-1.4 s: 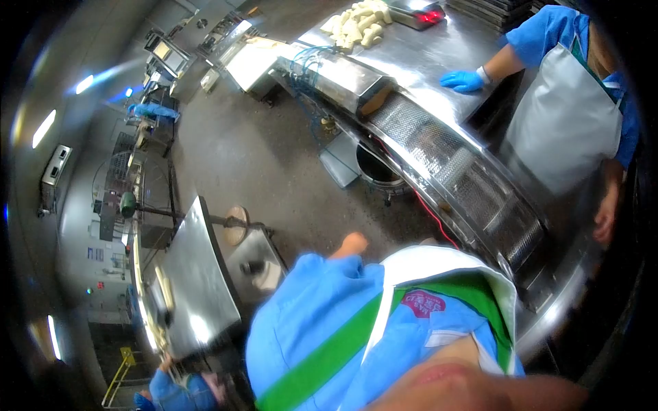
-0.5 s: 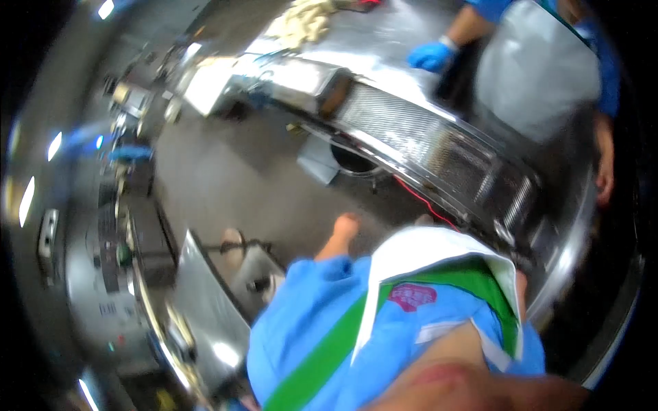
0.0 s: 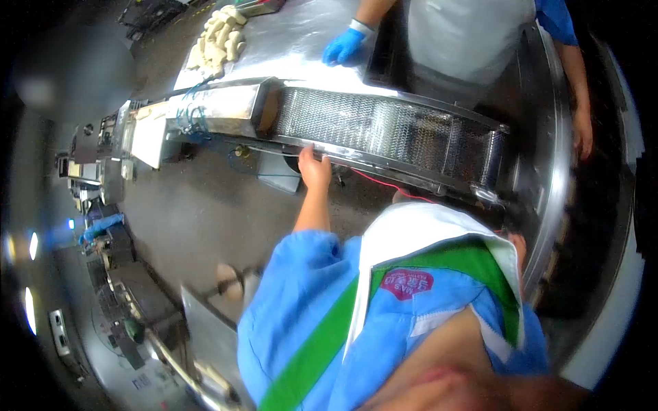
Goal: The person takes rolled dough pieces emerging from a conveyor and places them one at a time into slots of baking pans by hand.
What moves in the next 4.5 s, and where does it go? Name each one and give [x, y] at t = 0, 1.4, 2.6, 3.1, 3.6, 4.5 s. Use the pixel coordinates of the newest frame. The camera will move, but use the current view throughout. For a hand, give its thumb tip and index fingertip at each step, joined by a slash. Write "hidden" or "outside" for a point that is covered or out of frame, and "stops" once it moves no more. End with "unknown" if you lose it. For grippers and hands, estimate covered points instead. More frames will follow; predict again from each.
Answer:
left hand: [324, 156]/[311, 146] [364, 140]/[353, 125] [326, 140]/[312, 127] [322, 138]/[307, 125] [320, 136]/[306, 123] [309, 113]/[294, 102]
right hand: [509, 237]/[510, 240] [530, 281]/[538, 293] [536, 254]/[555, 265] [528, 273]/[544, 284] [526, 280]/[540, 288] [525, 278]/[541, 286]

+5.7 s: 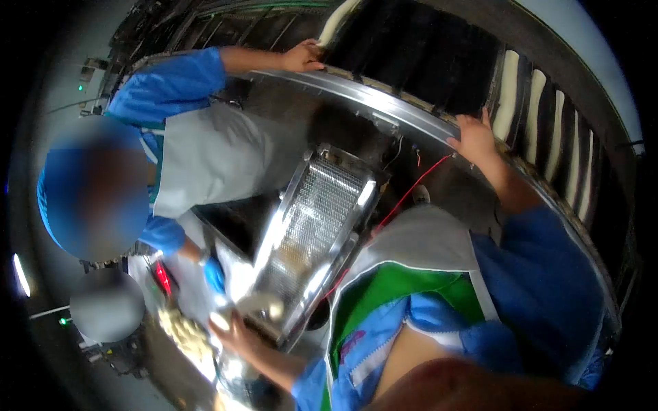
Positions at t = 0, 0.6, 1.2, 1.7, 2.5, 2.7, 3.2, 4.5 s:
rolled dough piece: [252, 304] [428, 32] [430, 28] [441, 57] stops
left hand: [232, 309]/[213, 309] [400, 71]/[383, 57] [429, 71]/[428, 58] [421, 79]/[426, 64] [285, 311]/[274, 312] [279, 316]/[268, 318] [267, 325]/[257, 329] [222, 322]/[215, 323]
right hand: [453, 139]/[461, 117] [456, 141]/[463, 125] [463, 133]/[469, 122] [462, 131]/[467, 121] [449, 135]/[461, 119] [450, 130]/[463, 115] [458, 135]/[472, 121] [464, 138]/[475, 118]

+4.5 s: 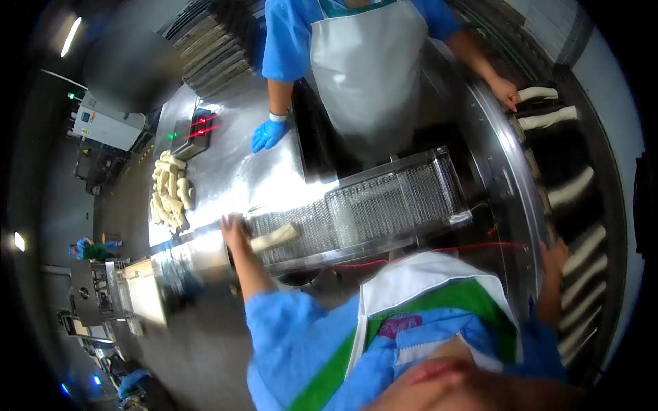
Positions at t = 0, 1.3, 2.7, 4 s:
rolled dough piece: [271, 239] [572, 145] [551, 124] [551, 124]
black slotted baking pan: [582, 293] [582, 293] [582, 293] [585, 244]
left hand: [241, 219]/[230, 214] [550, 137]/[553, 117] [297, 281]/[289, 274] [244, 253]/[237, 243]
right hand: [545, 244]/[560, 238] [554, 258]/[563, 251] [542, 212]/[555, 207] [556, 260]/[573, 253]

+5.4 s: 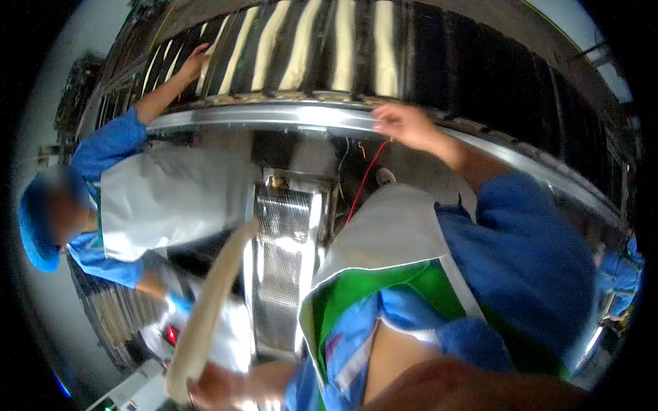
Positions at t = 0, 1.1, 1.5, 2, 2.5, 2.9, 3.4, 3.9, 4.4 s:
rolled dough piece: [209, 308] [515, 123] [519, 114] [506, 106] [506, 95] stops
left hand: [181, 377]/[158, 367] [503, 160]/[508, 125] [515, 164]/[524, 157] [427, 254]/[424, 236] [391, 362]/[378, 364] [369, 381]/[357, 388] [356, 395]/[345, 402] [356, 398]/[341, 405] [344, 384]/[332, 385]
right hand: [375, 130]/[374, 114] [547, 79]/[543, 69] [522, 103]/[519, 88] [520, 146]/[509, 134] [532, 190]/[537, 179] [526, 200]/[537, 175] [533, 190]/[547, 175] stops

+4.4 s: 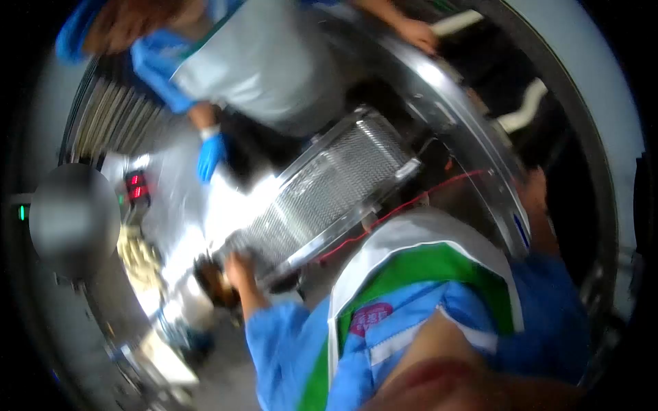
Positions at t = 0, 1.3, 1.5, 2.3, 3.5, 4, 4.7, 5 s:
black slotted baking pan: [499, 72] [499, 72] [499, 72] [499, 72] [499, 72] [499, 72] [499, 72] [474, 44]
left hand: [245, 256]/[233, 251] [492, 77]/[493, 71] [453, 88]/[450, 80] [286, 274]/[280, 273] [277, 268]/[266, 268] [254, 280]/[239, 285] [245, 276]/[235, 263] [250, 263]/[236, 258]
right hand: [515, 179]/[531, 171] [534, 163]/[538, 155] [532, 154]/[537, 148] [518, 139]/[531, 134] [519, 151]/[532, 142] [521, 150]/[539, 151] [512, 140]/[528, 136] [490, 121]/[508, 114]

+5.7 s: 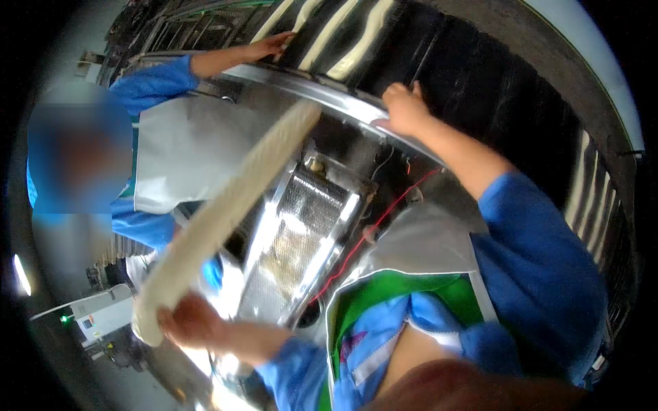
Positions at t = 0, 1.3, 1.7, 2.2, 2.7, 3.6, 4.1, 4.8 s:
rolled dough piece: [221, 214] [331, 24] [308, 25] [308, 25] [308, 25] hidden hidden hidden
black slotted baking pan: [334, 36] [278, 16] [278, 16] [278, 16] [278, 16] hidden hidden hidden
black slotted baking pan: [592, 197] [592, 197] [592, 197] [527, 156] [509, 122] [402, 123] stops
left hand: [156, 309]/[144, 290] [300, 289]/[292, 287] [293, 258]/[285, 253] [280, 250]/[268, 244] [277, 281]/[264, 278] [299, 316]/[287, 317] [304, 326]/[294, 323] [306, 302]/[296, 291]
right hand: [376, 124]/[390, 99] [317, 51]/[309, 49] [396, 75]/[390, 57] [554, 208]/[566, 217] [552, 186]/[565, 192] [406, 138]/[407, 109] [333, 181]/[323, 152] [496, 140]/[506, 130]

